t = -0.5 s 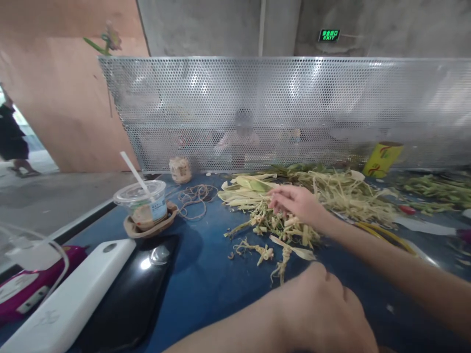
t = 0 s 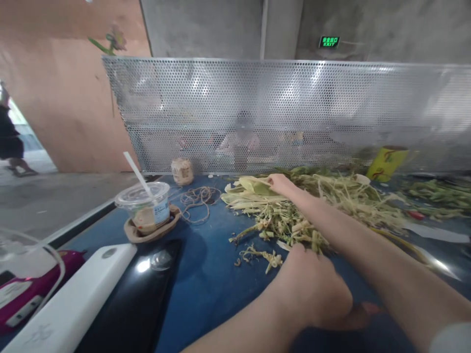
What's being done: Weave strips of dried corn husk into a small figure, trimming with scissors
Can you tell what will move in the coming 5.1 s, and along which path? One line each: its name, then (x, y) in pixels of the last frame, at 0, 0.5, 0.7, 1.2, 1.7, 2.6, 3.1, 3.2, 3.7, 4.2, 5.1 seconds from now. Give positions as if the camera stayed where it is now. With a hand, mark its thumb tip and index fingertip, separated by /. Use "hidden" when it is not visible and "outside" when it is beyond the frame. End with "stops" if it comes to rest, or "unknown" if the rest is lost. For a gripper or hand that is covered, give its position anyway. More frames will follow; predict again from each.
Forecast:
broad light green corn husk: (258, 185) (257, 184) (258, 184) (264, 168) (269, 176) (271, 180) hidden hidden hidden (266, 176) (268, 169)
pointed yellowish corn husk: hidden hidden hidden hidden hidden (254, 181) (264, 177) (264, 174) (269, 169) (249, 181) hidden
left hand: (384, 325)/(330, 296) (404, 346)/(345, 302) outside/(343, 304) (407, 341)/(345, 304) (412, 345)/(346, 309) (417, 352)/(354, 311) outside/(357, 306) outside/(358, 308) (412, 342)/(346, 306) (407, 345)/(353, 313) (401, 344)/(358, 302)
right hand: (265, 187)/(265, 184) (267, 196)/(266, 191) (267, 189)/(266, 187) (275, 180)/(276, 178) (262, 198)/(260, 190) (275, 172)/(270, 171) (268, 181)/(269, 179) (270, 178)/(271, 175) (274, 173)/(274, 170) (272, 179)/(272, 177) (277, 174)/(279, 170)

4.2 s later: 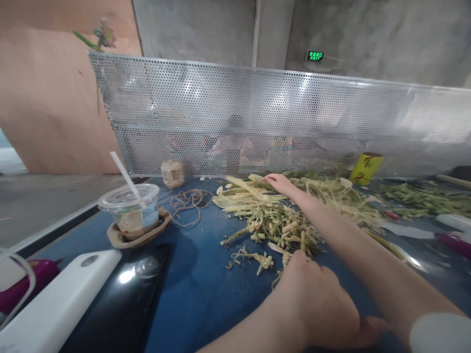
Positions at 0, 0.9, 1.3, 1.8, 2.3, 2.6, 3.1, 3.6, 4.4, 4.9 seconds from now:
left hand: (388, 336)/(340, 310) (382, 335)/(345, 299) (387, 329)/(336, 299) (386, 330)/(333, 304) (387, 339)/(333, 312) (377, 331)/(340, 313) (378, 336)/(344, 322) (357, 317)/(327, 311) (361, 311)/(330, 311) (354, 302)/(325, 305)
right hand: (264, 182)/(264, 180) (269, 177)/(270, 173) (266, 184)/(266, 182) (261, 192)/(261, 191) (255, 187)/(255, 185) (259, 185)/(258, 183) (274, 194)/(272, 193) (257, 193)/(254, 191) (269, 185)/(269, 188) (267, 182)/(266, 182)

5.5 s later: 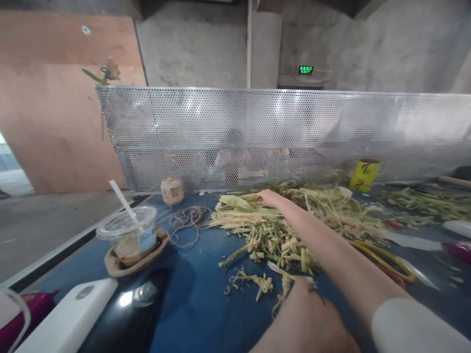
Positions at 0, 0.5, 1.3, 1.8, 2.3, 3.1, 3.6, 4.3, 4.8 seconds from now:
narrow green husk with curled tip: hidden hidden hidden hidden hidden hidden (250, 201) (272, 179) (269, 188)
left hand: (345, 348)/(335, 351) (346, 346)/(335, 348) (357, 342)/(335, 344) (358, 344)/(335, 344) (357, 342)/(334, 343) (360, 341)/(337, 345) (359, 341)/(338, 343) (355, 334)/(332, 337) (356, 333)/(332, 336)
right hand: (256, 203)/(255, 200) (259, 203)/(258, 200) (261, 204)/(260, 201) (251, 210)/(250, 206) (252, 201)/(251, 200) (255, 211)/(252, 204) (254, 206)/(252, 205) (269, 179)/(267, 178) (267, 186)/(266, 185)

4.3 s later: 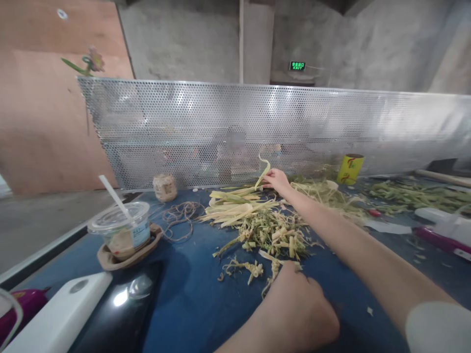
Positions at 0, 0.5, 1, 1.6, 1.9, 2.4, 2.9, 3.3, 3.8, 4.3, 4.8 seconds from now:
long pale tapered corn husk: hidden hidden hidden hidden hidden (225, 196) (221, 196) (224, 195) (226, 194) (237, 188) (285, 192)
thin corn husk strip: hidden hidden hidden hidden hidden hidden hidden (221, 220) (221, 221) (225, 230) (223, 228)
left hand: (333, 305)/(314, 310) (334, 304)/(314, 309) (331, 302)/(312, 308) (328, 300)/(312, 309) (328, 301)/(312, 308) (325, 308)/(320, 316) (242, 211)/(229, 210) (217, 223)/(214, 213) (205, 228)/(213, 213) (206, 229)/(212, 230) (205, 225)/(211, 224)
right hand: (261, 173)/(259, 173) (259, 180)/(258, 179) (245, 213)/(239, 209) (243, 201)/(242, 198) (241, 215)/(234, 215) (241, 199)/(238, 200) (233, 198)/(231, 196) (238, 196)/(236, 195) (234, 212)/(233, 206) (258, 187)/(250, 185) (297, 207)/(293, 202)

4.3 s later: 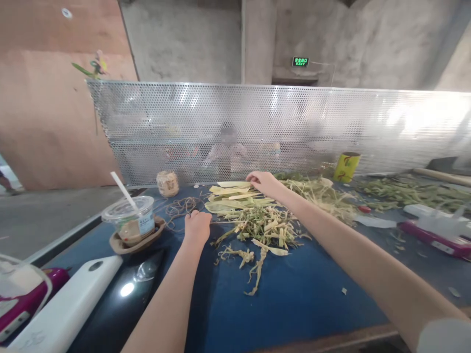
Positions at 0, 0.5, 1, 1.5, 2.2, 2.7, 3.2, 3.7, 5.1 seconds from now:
long pale tapered corn husk: (234, 184) (276, 189) (280, 192) (277, 204) (296, 260) (293, 269) (293, 270) (289, 269) (273, 256)
thin corn husk strip: (222, 223) (216, 221) (212, 208) (234, 182) stops
left hand: (205, 222)/(211, 223) (204, 217)/(209, 217) (207, 206)/(210, 208) (254, 186)/(258, 194) (285, 231)/(272, 241) (282, 231)/(278, 240) (281, 236)/(280, 245) (278, 236)/(276, 242) (279, 225)/(275, 222)
right hand: (253, 184)/(246, 182) (286, 202)/(283, 197) (293, 207)/(290, 200) (292, 218)/(278, 194) (282, 226)/(277, 224) (280, 235)/(275, 228) (280, 233)/(280, 231) (279, 232)/(273, 227) (303, 209)/(296, 209)

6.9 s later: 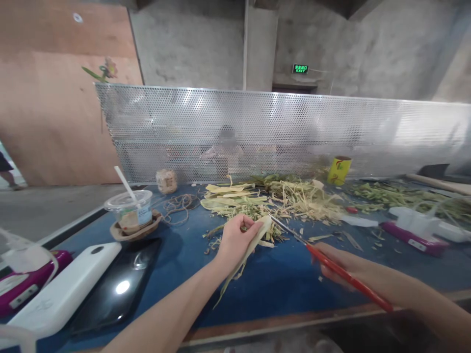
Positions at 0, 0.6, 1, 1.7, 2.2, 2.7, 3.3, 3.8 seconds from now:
red and yellow scissors: (320, 257) (310, 257) (315, 258) (305, 227) (321, 232) stops
long pale tapered corn husk: (250, 247) (248, 252) (250, 252) (251, 241) (247, 233) stops
left hand: (262, 223)/(254, 230) (263, 224)/(255, 231) (267, 227)/(257, 234) (248, 218)/(249, 213) (243, 212)/(242, 210) stops
right hand: (316, 267)/(314, 268) (303, 268)/(310, 272) (310, 260)/(318, 275) (296, 226)/(295, 225) (264, 244)/(262, 241) (261, 244)/(265, 245) (268, 245)/(268, 249) (263, 282)/(257, 275)

